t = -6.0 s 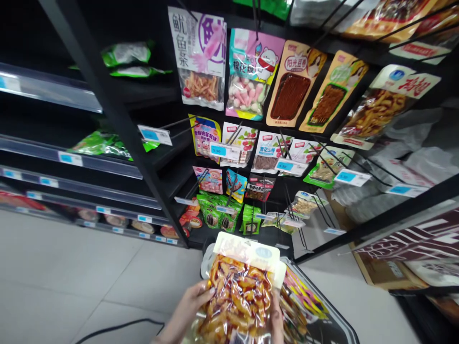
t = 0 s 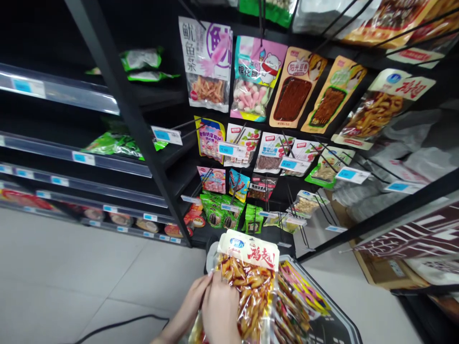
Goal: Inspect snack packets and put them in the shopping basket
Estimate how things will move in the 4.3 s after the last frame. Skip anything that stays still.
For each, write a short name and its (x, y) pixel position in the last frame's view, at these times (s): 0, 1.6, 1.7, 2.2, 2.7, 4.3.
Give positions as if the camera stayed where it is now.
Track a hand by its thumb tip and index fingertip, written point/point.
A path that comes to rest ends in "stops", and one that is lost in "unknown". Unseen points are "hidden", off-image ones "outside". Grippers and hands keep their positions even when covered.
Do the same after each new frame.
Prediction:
clear and cream chicken wing snack packet: (244, 291) (247, 287) (259, 288) (327, 277) (298, 315) (279, 327)
clear and cream chicken wing snack packet: hidden hidden (216, 288) (238, 293) (236, 295) (234, 297)
right hand: (218, 284)/(212, 283) (259, 287)/(259, 281) (276, 288)/(274, 281) (336, 289)/(332, 287) (312, 320)/(314, 324) (275, 338)/(276, 332)

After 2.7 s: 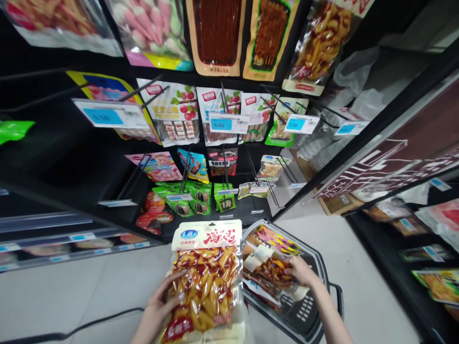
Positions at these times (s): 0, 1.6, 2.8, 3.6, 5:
clear and cream chicken wing snack packet: (273, 269) (260, 282) (266, 289) hidden hidden
clear and cream chicken wing snack packet: (204, 286) (202, 289) (204, 287) (204, 283) (198, 293)
left hand: (182, 290)/(184, 274) (179, 295)/(180, 278) (183, 289)/(184, 275) (183, 290)/(171, 265) (169, 297)/(181, 292)
right hand: (284, 269)/(286, 271) (258, 292)/(258, 286) (277, 295)/(278, 291) (224, 281)/(232, 273) (183, 315)/(180, 298)

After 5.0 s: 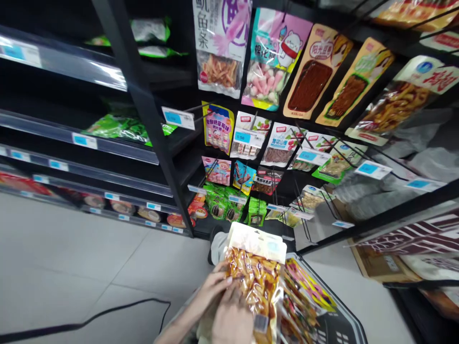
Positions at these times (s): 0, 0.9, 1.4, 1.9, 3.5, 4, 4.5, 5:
clear and cream chicken wing snack packet: (249, 287) (303, 281) (294, 292) (341, 314) (282, 320) (282, 318) (288, 324) (287, 322)
clear and cream chicken wing snack packet: hidden hidden hidden (269, 249) (261, 238) (263, 240) stops
left hand: (232, 277)/(237, 279) (272, 273)/(273, 269) (268, 276)/(271, 272) (263, 253)/(264, 247) (260, 247)/(259, 240) (262, 248)/(262, 242) stops
right hand: (233, 301)/(230, 286) (330, 310)/(333, 299) unknown

